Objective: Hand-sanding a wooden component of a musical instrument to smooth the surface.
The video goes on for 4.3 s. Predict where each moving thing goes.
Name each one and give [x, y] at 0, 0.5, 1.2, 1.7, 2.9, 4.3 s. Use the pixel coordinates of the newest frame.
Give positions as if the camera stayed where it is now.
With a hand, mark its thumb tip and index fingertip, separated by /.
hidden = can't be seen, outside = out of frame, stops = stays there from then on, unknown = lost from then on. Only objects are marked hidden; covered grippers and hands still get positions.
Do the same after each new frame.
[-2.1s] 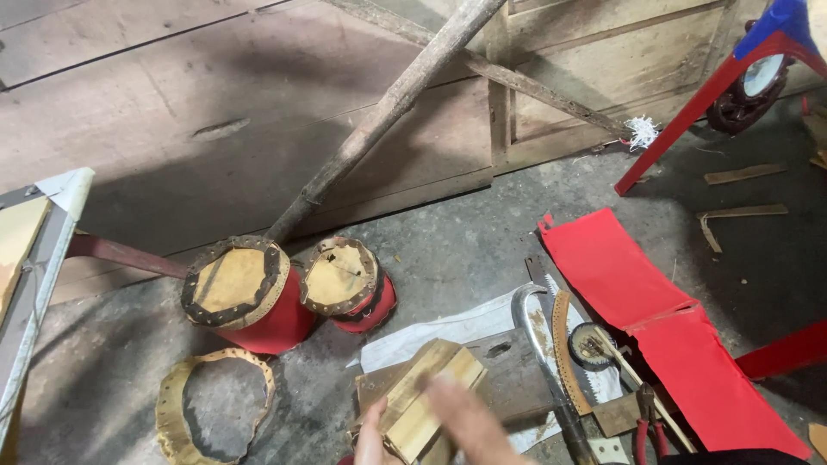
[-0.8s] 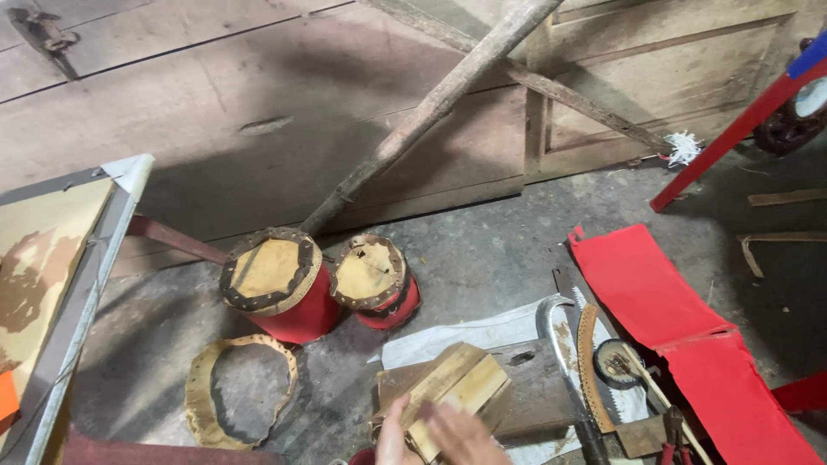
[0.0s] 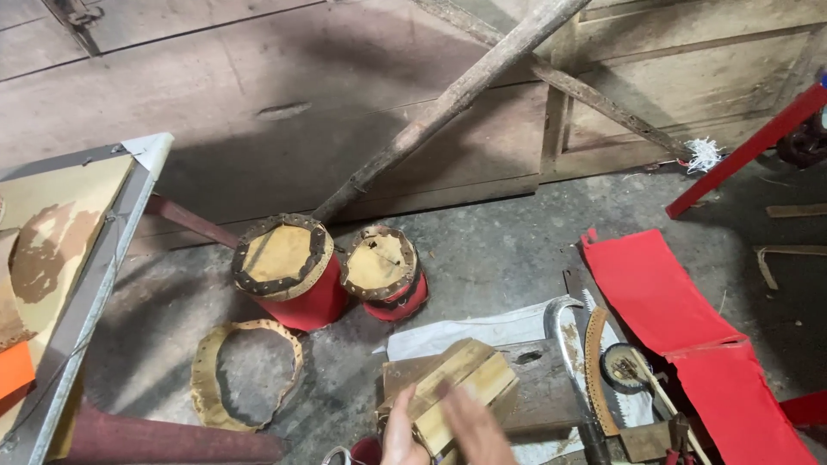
folded sandpaper piece: [445, 389] [435, 407] [458, 382] [475, 364] [435, 418] [445, 402]
left hand: [413, 384]/[432, 390] [415, 385]/[432, 390] [407, 379]/[412, 399] [408, 375]/[435, 373] [416, 378]/[416, 394] [410, 382]/[423, 389]
right hand: [463, 437]/[455, 391] [463, 455]/[440, 412] [517, 395]/[507, 346] [495, 424]/[483, 368] [431, 424]/[428, 405] [437, 421]/[433, 410]

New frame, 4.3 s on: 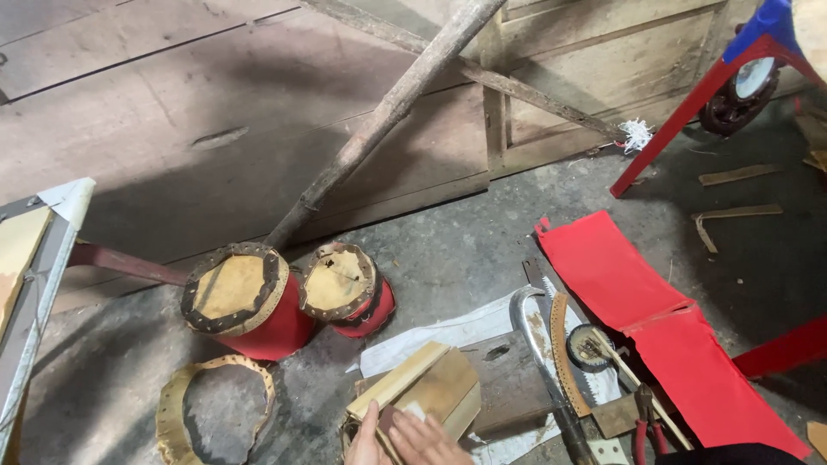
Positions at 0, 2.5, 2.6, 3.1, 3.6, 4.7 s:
folded sandpaper piece: [406, 416] [455, 372] [437, 395] [443, 384] [434, 384] [462, 379]
left hand: [374, 399]/[390, 403] [364, 404]/[378, 407] [365, 405]/[380, 412] [367, 406]/[382, 410] [372, 408]/[388, 417] [398, 416]/[385, 403]
right hand: [399, 437]/[395, 426] [497, 425]/[430, 383] [468, 447]/[416, 403] [451, 445]/[426, 401] [429, 419]/[424, 383] [473, 389]/[463, 352]

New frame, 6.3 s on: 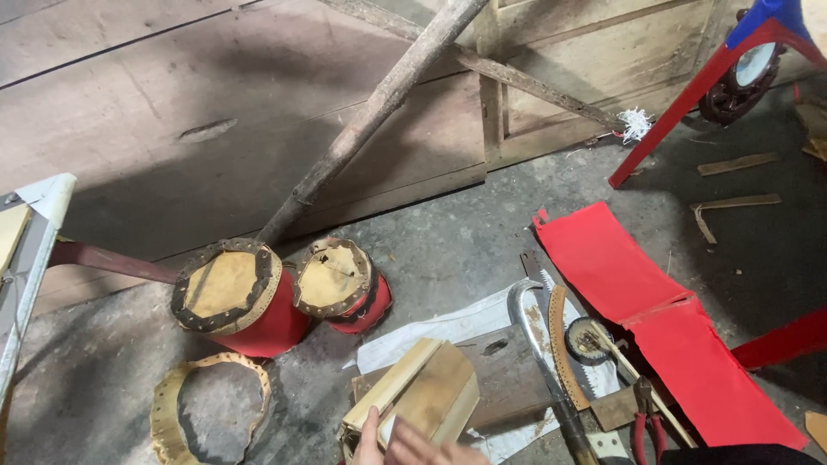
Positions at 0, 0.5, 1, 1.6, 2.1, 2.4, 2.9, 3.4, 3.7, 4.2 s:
folded sandpaper piece: [395, 431] [415, 403] [436, 381] [401, 424] [401, 422] [429, 408] [400, 439] [433, 390] [449, 366] [421, 425]
left hand: [373, 407]/[390, 414] [378, 409]/[391, 404] [379, 408]/[398, 400] [394, 431]/[380, 406] [370, 402]/[387, 416] [363, 404]/[392, 400] [364, 401]/[402, 406] [385, 404]/[381, 408] [399, 414]/[388, 424] [382, 402]/[383, 429]
right hand: [414, 458]/[393, 431] [436, 451]/[405, 405] [485, 433]/[421, 383] [412, 463]/[401, 415] outside/[405, 405] [429, 464]/[424, 409] outside/[402, 431] [481, 384]/[467, 349] [465, 397]/[456, 360] [433, 458]/[424, 410]

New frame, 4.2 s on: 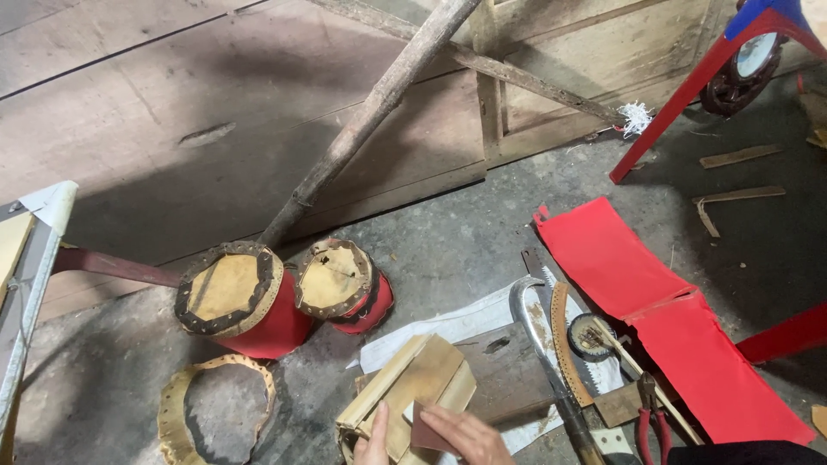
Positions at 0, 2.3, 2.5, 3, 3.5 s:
folded sandpaper piece: [424, 425] [417, 442] [446, 401] [413, 433] [434, 420]
left hand: [385, 403]/[387, 430] [384, 409]/[384, 425] [384, 407]/[385, 422] [385, 407]/[391, 432] [395, 414]/[399, 449]
right hand: [436, 458]/[427, 410] [423, 464]/[422, 420] [481, 439]/[450, 388] outside/[415, 416] outside/[436, 404]

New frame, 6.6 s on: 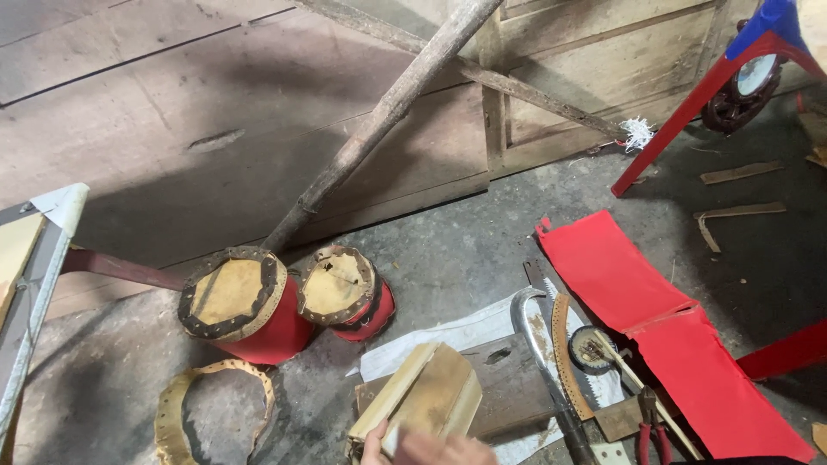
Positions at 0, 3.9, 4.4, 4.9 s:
folded sandpaper piece: [398, 442] [408, 446] [468, 375] [434, 385]
right hand: [417, 452]/[409, 435] [413, 458]/[411, 430] [465, 359]/[466, 375] [454, 428]/[437, 379]

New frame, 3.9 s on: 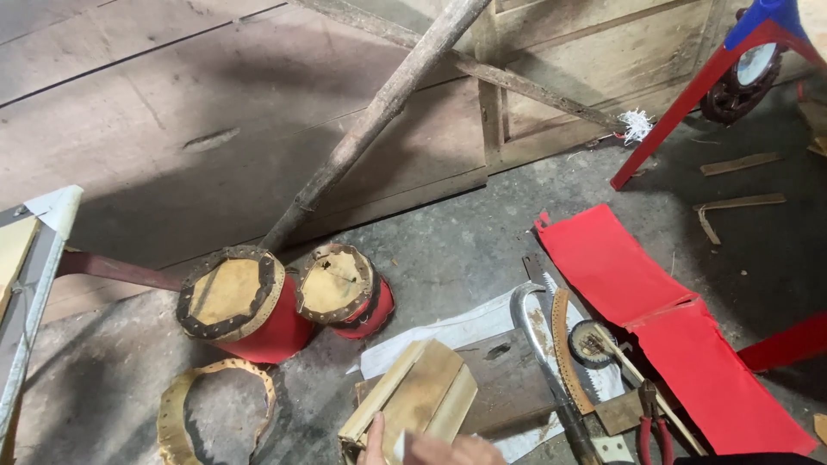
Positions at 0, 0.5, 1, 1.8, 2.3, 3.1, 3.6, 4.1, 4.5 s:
faceted wooden drum shell: hidden hidden [406, 405] [396, 414] [400, 422] stops
folded sandpaper piece: [406, 447] [465, 374] [431, 384] [426, 393] [442, 395] [418, 403] [430, 389] [427, 391] [433, 388]
right hand: [410, 459]/[408, 431] [462, 359]/[464, 374] [452, 427]/[435, 379] [462, 437]/[425, 380] [478, 449]/[443, 385] [455, 438]/[421, 392] [460, 425]/[428, 389] [461, 434]/[424, 391] [448, 405]/[443, 386]

